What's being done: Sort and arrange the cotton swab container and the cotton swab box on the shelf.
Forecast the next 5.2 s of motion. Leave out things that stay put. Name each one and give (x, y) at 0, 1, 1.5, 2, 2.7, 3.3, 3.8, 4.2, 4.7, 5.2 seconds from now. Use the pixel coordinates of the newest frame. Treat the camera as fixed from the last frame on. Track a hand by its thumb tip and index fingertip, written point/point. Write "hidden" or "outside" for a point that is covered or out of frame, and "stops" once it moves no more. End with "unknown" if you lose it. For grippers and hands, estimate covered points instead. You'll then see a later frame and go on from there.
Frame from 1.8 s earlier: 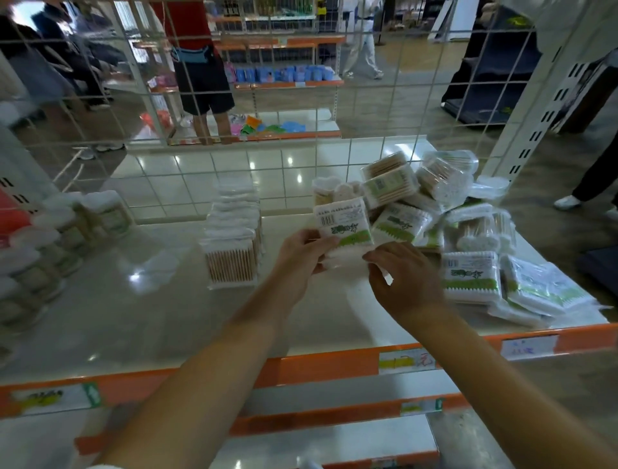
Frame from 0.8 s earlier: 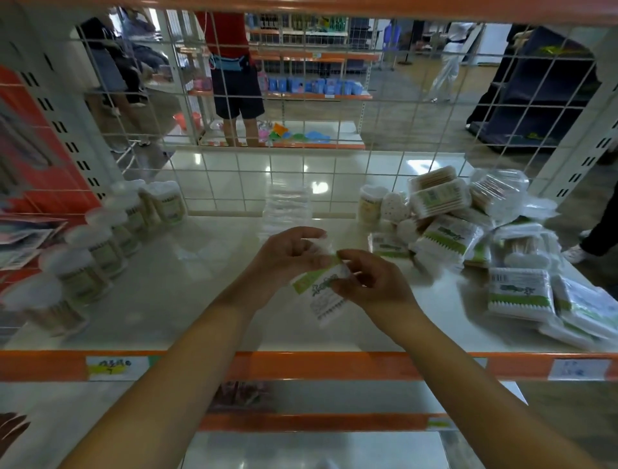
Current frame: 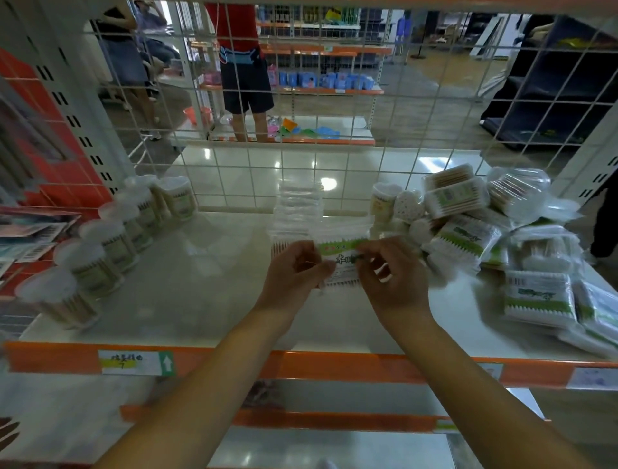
cotton swab pack with green label: (342, 258) (318, 258) (293, 266) stops
cotton swab pack with green label: (464, 241) (464, 241) (464, 241) (464, 241) (464, 241) (464, 241) (469, 235) (473, 237) (442, 247) (383, 248)
left hand: (333, 266)/(330, 254) (306, 283)/(308, 271) (266, 280)/(266, 271) (269, 281)/(270, 272) (359, 258)/(357, 251) (442, 246)/(437, 236) (445, 237)/(440, 233) (448, 246)/(446, 240) (422, 270)/(417, 252) (368, 273)/(366, 251)
right hand: (359, 259)/(357, 249) (318, 259)/(319, 237) (301, 257)/(304, 237) (305, 258)/(309, 248) (384, 254)/(380, 243) (490, 243)/(478, 236) (471, 233)/(491, 215) (470, 241)/(496, 214) (450, 251)/(477, 224) (392, 253)/(418, 225)

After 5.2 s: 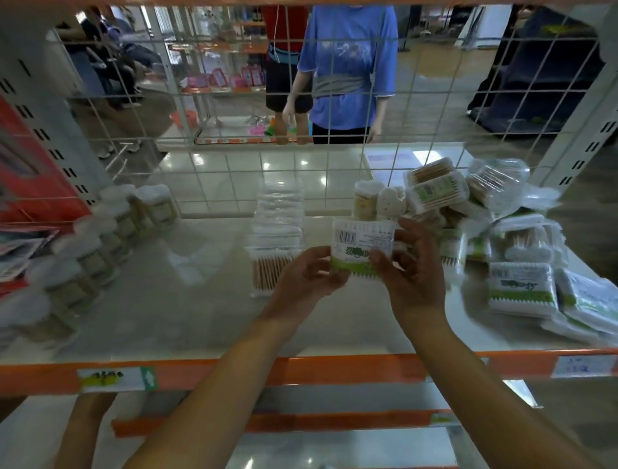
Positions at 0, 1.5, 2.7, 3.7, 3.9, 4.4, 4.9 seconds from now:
cotton swab pack with green label: (362, 248) (315, 264) (321, 263) (274, 281) (273, 285) (277, 285) (282, 286)
left hand: (348, 274)/(345, 252) (305, 271)/(307, 248) (314, 294)/(316, 281) (254, 295)/(254, 295) (235, 283)/(238, 284) (321, 278)/(319, 283) (431, 283)/(420, 285)
right hand: (371, 252)/(395, 223) (322, 276)/(321, 262) (305, 266)/(318, 249) (280, 275)/(285, 256) (281, 274)/(288, 249) (339, 282)/(336, 265) (449, 274)/(440, 265)

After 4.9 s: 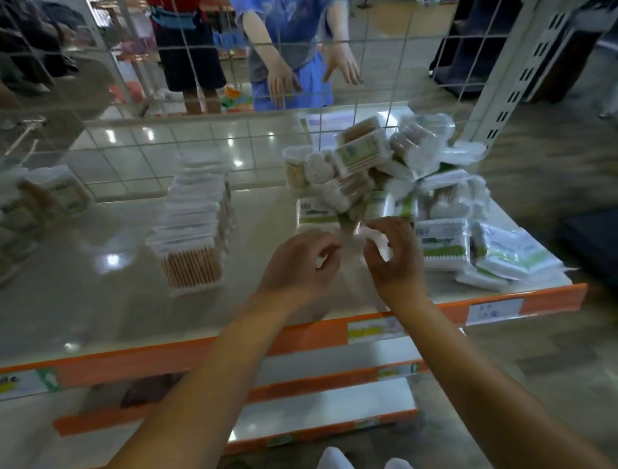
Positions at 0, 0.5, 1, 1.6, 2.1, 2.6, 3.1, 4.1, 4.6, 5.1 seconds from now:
round clear cotton swab container: (377, 211) (373, 215) (374, 214) (358, 213) (309, 206) (257, 211) (196, 238) (60, 206) stops
left hand: (342, 248)/(340, 251) (353, 238)/(355, 235) (350, 243)/(356, 237) (363, 246)/(346, 214) (312, 240)/(301, 206) (233, 218)/(220, 177) (171, 225)/(157, 185) (49, 204)/(52, 176) (46, 208)/(44, 170) (30, 198)/(37, 183)
right hand: (366, 237)/(362, 229) (362, 229)/(380, 200) (348, 234)/(396, 182) (344, 250)/(373, 172) (288, 252)/(325, 161) (305, 200)/(289, 212) (183, 283)/(201, 248) (44, 275)/(53, 241) (31, 284)/(40, 251) (32, 291)/(37, 257)

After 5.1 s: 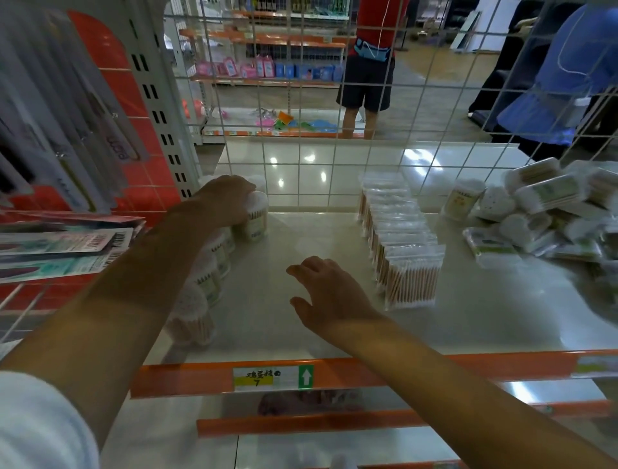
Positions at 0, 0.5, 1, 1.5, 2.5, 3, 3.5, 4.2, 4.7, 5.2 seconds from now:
left hand: (253, 204)/(251, 191) (339, 219)/(332, 193) (442, 242)/(438, 216) (524, 253)/(517, 231) (616, 288)/(593, 289) outside/(590, 292) outside/(591, 273) outside outside (587, 278)/(593, 265)
right hand: (288, 291)/(283, 259) (345, 246)/(343, 224) (441, 240)/(434, 222) (523, 251)/(509, 230) outside outside outside outside outside outside

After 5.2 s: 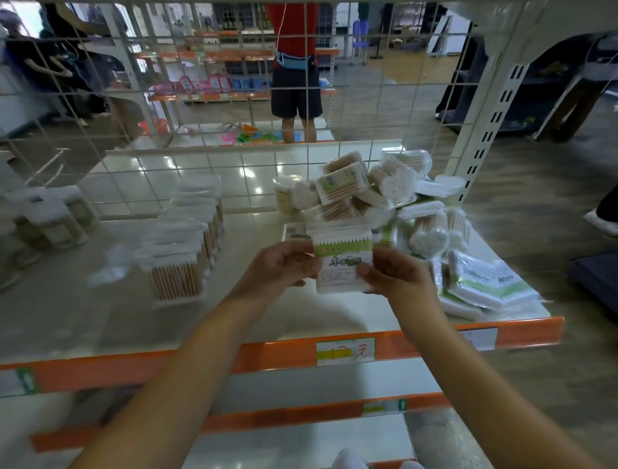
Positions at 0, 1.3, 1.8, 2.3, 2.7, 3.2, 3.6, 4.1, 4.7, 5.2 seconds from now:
cotton swab pack with green label: (343, 257) (169, 238) (161, 277) (169, 286) (173, 286) (170, 294) stops
left hand: (319, 264)/(322, 251) (187, 281)/(194, 259) (147, 290)/(135, 262) (156, 293)/(157, 273) (161, 296)/(158, 274) (143, 247)/(135, 214) (265, 255)/(265, 226) (391, 277)/(394, 252) (469, 274)/(464, 253) (474, 281)/(477, 245)
right hand: (358, 267)/(356, 254) (164, 261)/(170, 227) (177, 274)/(164, 252) (172, 276)/(191, 252) (170, 276)/(191, 254) (182, 269)/(195, 244) (268, 271)/(269, 243) (407, 272)/(394, 250) (473, 290)/(476, 245) (481, 290)/(492, 246)

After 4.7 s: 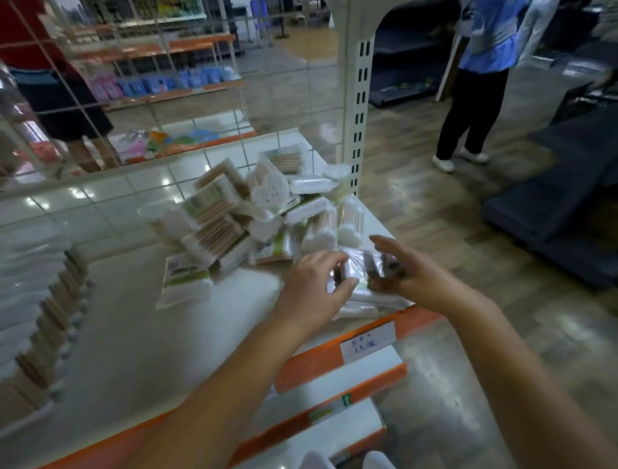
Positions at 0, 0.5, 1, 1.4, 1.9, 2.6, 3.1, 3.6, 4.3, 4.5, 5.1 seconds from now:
cotton swab pack with green label: (362, 270) (371, 273) (323, 226) (267, 202) (234, 237) (128, 251) (6, 367) outside outside outside outside
left hand: (355, 274)/(349, 251) (362, 280)/(358, 240) (306, 229)/(294, 205) (253, 223)/(252, 214) (219, 232)/(219, 225) (119, 277)/(115, 267) outside outside outside outside outside
right hand: (366, 285)/(363, 236) (373, 284)/(372, 238) (340, 221)/(347, 194) (274, 236)/(289, 209) (268, 257)/(262, 242) (128, 282)/(136, 235) (44, 345)/outside (10, 380)/(6, 360) (6, 397)/outside (21, 400)/outside outside

